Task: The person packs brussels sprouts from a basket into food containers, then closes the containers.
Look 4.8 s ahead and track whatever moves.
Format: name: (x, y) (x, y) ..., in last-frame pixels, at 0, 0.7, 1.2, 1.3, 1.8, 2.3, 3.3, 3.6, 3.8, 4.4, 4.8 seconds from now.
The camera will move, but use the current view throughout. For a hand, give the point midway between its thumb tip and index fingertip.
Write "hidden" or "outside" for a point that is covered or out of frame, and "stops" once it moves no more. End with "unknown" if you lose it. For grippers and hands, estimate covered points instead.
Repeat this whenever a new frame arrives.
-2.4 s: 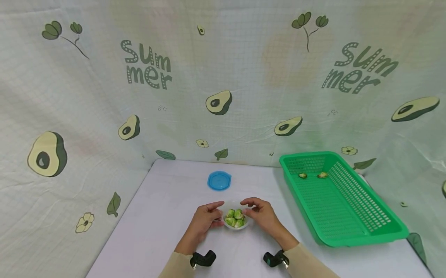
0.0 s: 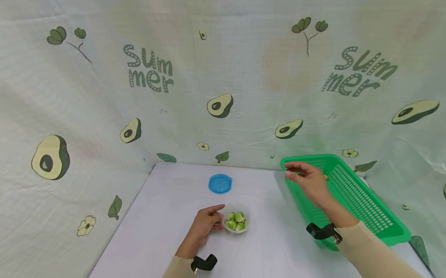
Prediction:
right hand: (289, 170) (304, 164) (309, 167) (309, 169) (308, 176) (311, 177) (306, 180) (306, 179) (305, 177) (306, 176) (306, 174)

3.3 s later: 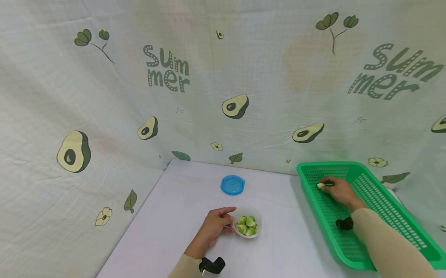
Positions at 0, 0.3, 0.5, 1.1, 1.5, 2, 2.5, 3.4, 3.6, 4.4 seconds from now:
small green brussels sprout: (321, 185) (320, 184) (320, 184) (320, 183) (321, 181) (321, 179) (318, 179) (305, 181) (302, 182) (281, 193)
right hand: (326, 188) (325, 187) (325, 185) (325, 184) (326, 182) (327, 180) (324, 180) (312, 182) (308, 183) (286, 196)

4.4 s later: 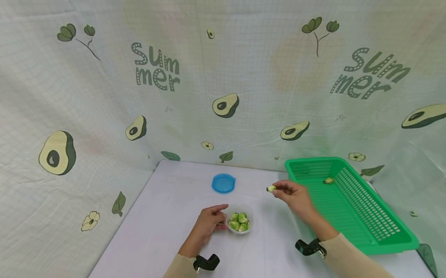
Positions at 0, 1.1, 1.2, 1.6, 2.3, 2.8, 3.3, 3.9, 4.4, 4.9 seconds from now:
small green brussels sprout: (271, 188) (244, 202) (244, 203) (240, 205) (234, 211) (231, 215) stops
right hand: (275, 192) (247, 205) (246, 205) (242, 208) (235, 213) (234, 214) (236, 211) (240, 206) (246, 200) (250, 195)

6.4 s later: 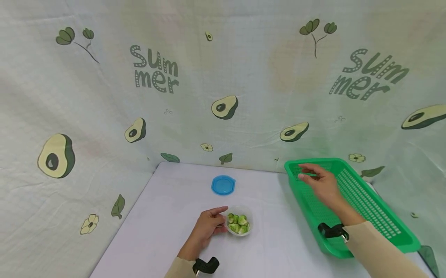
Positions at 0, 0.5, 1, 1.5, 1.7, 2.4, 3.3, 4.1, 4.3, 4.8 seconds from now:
pale yellowish brussels sprout: (328, 182) (328, 182) (328, 182) (328, 182) (328, 182) (324, 184) (316, 184) (316, 186) (316, 184) (313, 181)
right hand: (303, 172) (318, 168) (328, 169) (333, 171) (332, 173) (329, 179) (321, 184) (322, 188) (321, 187) (319, 183)

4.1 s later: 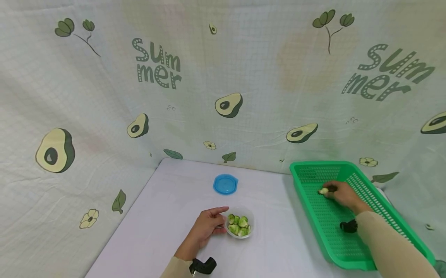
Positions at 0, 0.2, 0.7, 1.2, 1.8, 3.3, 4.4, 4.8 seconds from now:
pale yellowish brussels sprout: (323, 191) (323, 189) (320, 185) (320, 182) (319, 181) (309, 186) (278, 197) (262, 205)
right hand: (329, 192) (328, 191) (326, 187) (325, 183) (324, 182) (314, 188) (283, 201) (265, 209)

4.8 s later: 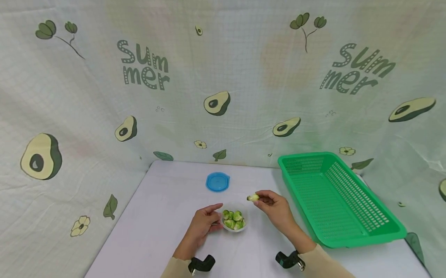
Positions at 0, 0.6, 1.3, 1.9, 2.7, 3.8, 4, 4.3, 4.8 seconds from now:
pale yellowish brussels sprout: (253, 198) (240, 205) (235, 208) stops
left hand: (222, 213) (222, 213) (222, 212) (222, 212) (222, 212) (199, 182) (198, 179) (197, 178) (201, 178)
right hand: (257, 201) (242, 208) (237, 209) (240, 206) (247, 203) (250, 176) (244, 175) (239, 175) (234, 178)

